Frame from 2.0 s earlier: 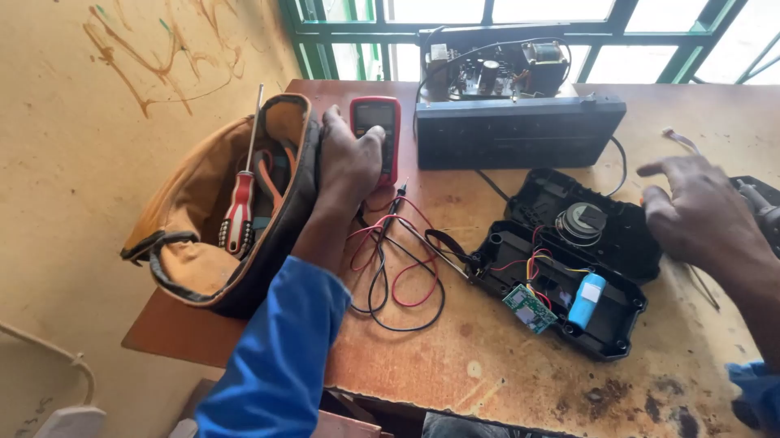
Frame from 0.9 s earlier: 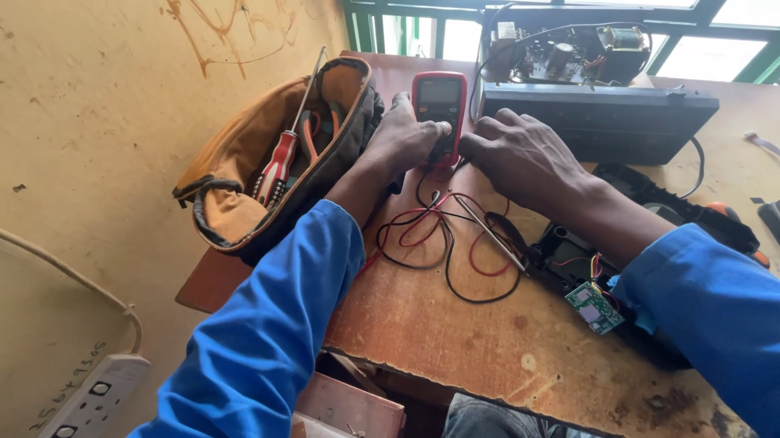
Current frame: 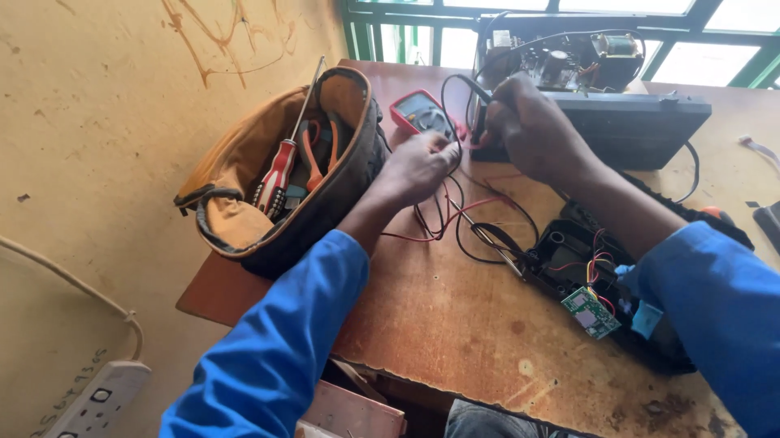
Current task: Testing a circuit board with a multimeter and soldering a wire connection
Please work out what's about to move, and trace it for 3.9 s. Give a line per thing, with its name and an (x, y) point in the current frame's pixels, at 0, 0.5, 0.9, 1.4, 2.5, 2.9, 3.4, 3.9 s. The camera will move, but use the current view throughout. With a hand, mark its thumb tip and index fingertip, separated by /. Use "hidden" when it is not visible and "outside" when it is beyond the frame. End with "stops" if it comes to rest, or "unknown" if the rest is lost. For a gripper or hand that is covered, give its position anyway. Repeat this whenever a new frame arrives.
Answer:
black test probe with lead: (484, 95) (502, 22) (516, 104) (494, 128) (430, 121) (412, 119) hidden hidden
red test probe with lead: (366, 270) (366, 270) hidden hidden (374, 298) (303, 301) (222, 304) (310, 236)
left hand: (460, 143)/(456, 152) (497, 218)/(499, 192) (467, 271)/(442, 245) (422, 192)/(410, 198) (362, 305)/(372, 302) (317, 381)/(336, 361) (231, 331)/(244, 298) (333, 256)/(353, 238)
right hand: (494, 106)/(491, 114) (508, 58)/(505, 51) (491, 108)/(498, 156) (470, 140)/(458, 174) (465, 131)/(478, 129) (410, 136)/(434, 130) (556, 0)/(559, 29) unknown

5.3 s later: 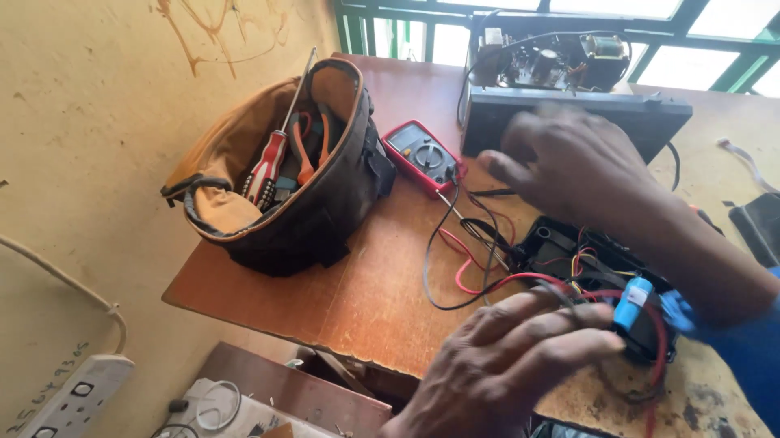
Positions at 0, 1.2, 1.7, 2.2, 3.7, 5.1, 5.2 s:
red test probe with lead: (603, 294) (677, 276) (684, 301) (689, 312) (699, 313) (732, 217) (679, 267)
left hand: (574, 394)/(608, 345) (364, 107)/(370, 124) (489, 265)/(547, 174) (544, 237)/(538, 203) (473, 214)/(494, 230) (479, 174)/(469, 204) (513, 188)/(507, 209)
right hand: (480, 171)/(511, 159) (612, 92)/(560, 132) (557, 123)/(529, 180) (551, 139)/(536, 190) (586, 190)/(563, 191) (748, 133)/(722, 115) (652, 172)/(631, 157)

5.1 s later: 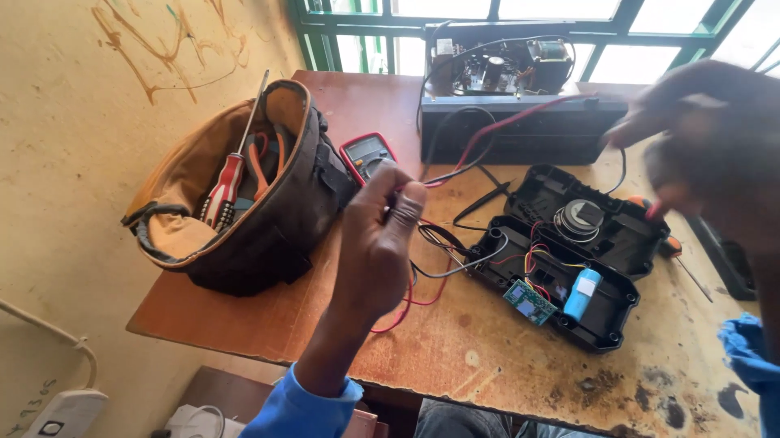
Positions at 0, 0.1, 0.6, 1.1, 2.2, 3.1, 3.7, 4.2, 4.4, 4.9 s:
red digital multimeter: (370, 162) (370, 162) (370, 162) (370, 162) (370, 162) (387, 153) (392, 150) (405, 149) (376, 157) (329, 146)
black test probe with lead: (481, 202) (481, 202) (481, 202) (481, 202) (481, 202) (700, 225) hidden hidden hidden hidden
red test probe with lead: (658, 209) (615, 260) (544, 273) (502, 267) (482, 261) (751, 168) (483, 166) (458, 204) (479, 164) (448, 210)
left hand: (418, 186)/(411, 214) (447, 198)/(445, 218) (494, 254)/(483, 267) (475, 265)/(469, 271) (319, 53)/(325, 83) (407, 168)/(360, 131) (391, 151)/(393, 134) (403, 166)/(404, 122) (405, 180)/(347, 112) (398, 166)/(242, 99)
right hand: (660, 132)/(639, 116) (582, 173)/(565, 159) (522, 189)/(512, 136) (576, 139)/(552, 159) (474, 324)/(444, 276) (742, 46)/(740, 28) (451, 172)/(449, 154) (429, 184)/(431, 159) (449, 149)/(457, 156) (423, 237)/(425, 209)

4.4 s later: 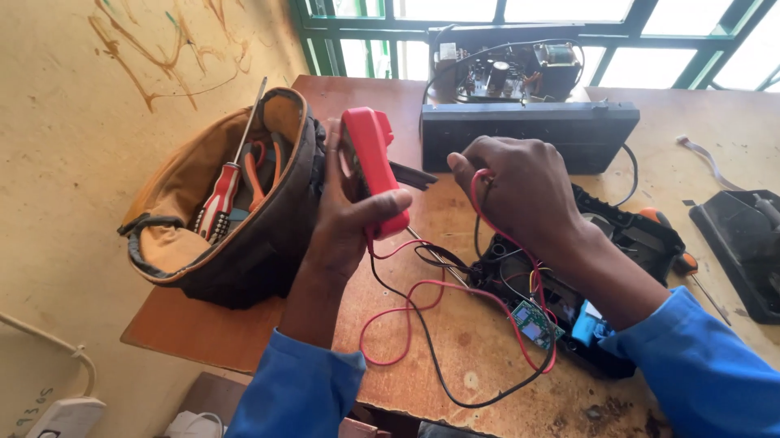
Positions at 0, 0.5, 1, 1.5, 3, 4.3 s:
red digital multimeter: (374, 170) (321, 165) (363, 136) (386, 188) (419, 193) (400, 178)
red test probe with lead: (483, 178) (450, 225) (432, 241) (474, 203) (450, 207) (427, 346)
open black radio casing with speaker and battery: (580, 275) (580, 275) (580, 275) (592, 267) (591, 261) (591, 261)
left hand: (403, 196)/(344, 124) (394, 184)/(224, 118) (398, 168)/(312, 77) (438, 208)/(340, 141) (420, 235)/(387, 158) (384, 176)/(374, 145)
right hand: (451, 163)/(460, 169) (424, 254)/(426, 223) (446, 246)/(391, 221) (451, 216)/(451, 206) (416, 221)/(447, 224) (438, 342)/(400, 356)

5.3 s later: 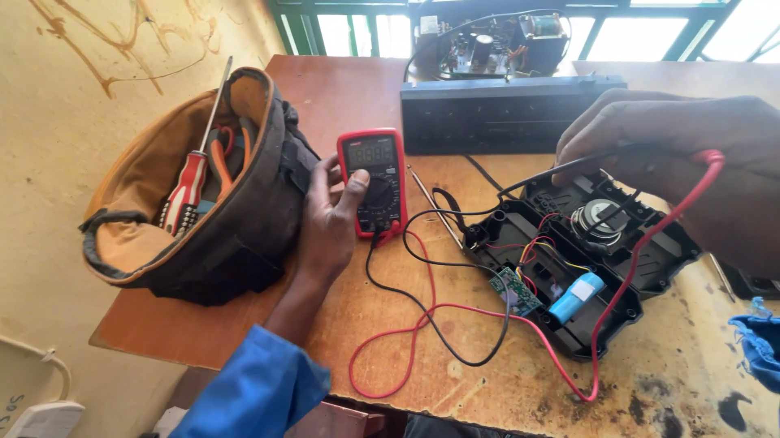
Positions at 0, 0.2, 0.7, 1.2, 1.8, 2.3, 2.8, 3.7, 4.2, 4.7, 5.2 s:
black test probe with lead: (573, 167) (594, 220) (505, 303) (513, 180) (429, 182) (474, 227) (494, 285) (510, 270) (508, 268) (509, 261) (509, 258)
red test probe with lead: (707, 158) (751, 177) (603, 284) (577, 284) (563, 284) (577, 272) (588, 237) (629, 260) (660, 294) (659, 267) (650, 301)
small green circuit board: (514, 291) (514, 291) (514, 291) (514, 291) (514, 291) (528, 289) (539, 279) (543, 265) (542, 257) (543, 251) (560, 265)
left hand: (359, 175)/(348, 155) (361, 175)/(344, 146) (540, 250)/(537, 248) (508, 185)/(509, 176) (475, 184)/(487, 169) (513, 218)/(511, 199) (535, 272)/(529, 259) (538, 283)/(537, 239) (539, 268)/(536, 236) (536, 262)/(536, 231) (544, 251)/(534, 226)
right hand: (596, 154)/(561, 182) (598, 190)/(580, 230) (511, 267)/(485, 311) (667, 192)/(594, 137) (539, 320)/(501, 266) (541, 284)/(514, 271) (553, 244)/(549, 265) (658, 252)/(631, 246) (625, 306)/(628, 275) (634, 306)/(633, 283) (602, 280)/(606, 272)

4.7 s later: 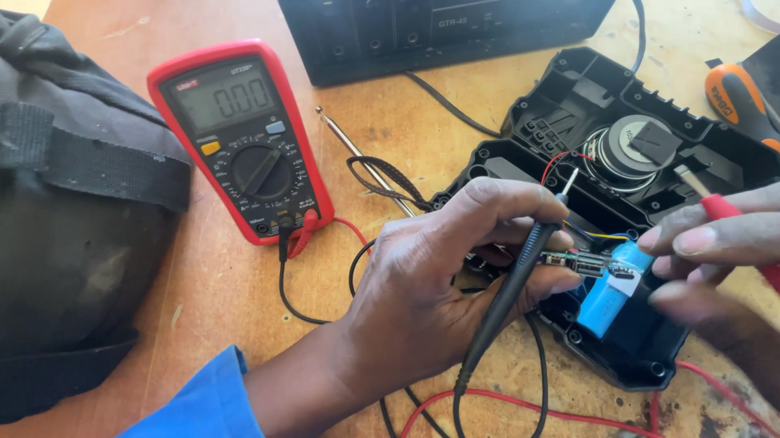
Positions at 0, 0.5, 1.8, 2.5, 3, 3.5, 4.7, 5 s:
black test probe with lead: (513, 282) (509, 270) (512, 281) (515, 282) (515, 284) (506, 255) stops
red test probe with lead: (729, 219) (726, 280) (724, 253) (724, 282) (721, 280) (714, 237) (701, 241) (700, 233)
small green circuit board: (585, 263) (588, 252) (597, 255) (600, 260) (600, 255) (584, 253) (575, 259) (578, 262)
left hand: (569, 282)/(558, 215) (581, 255)/(547, 199) (581, 261)/(554, 202) (583, 261)/(559, 204) (586, 259)/(560, 204) (582, 243)/(545, 206) (573, 244)/(540, 211) (575, 245)/(542, 216)
right hand: (689, 282)/(685, 247) (641, 252)/(642, 235) (664, 285)/(664, 224) (639, 320)/(660, 239) (644, 288)/(659, 227) (657, 246)/(646, 200) (624, 243)/(631, 194) (628, 240)/(621, 200)

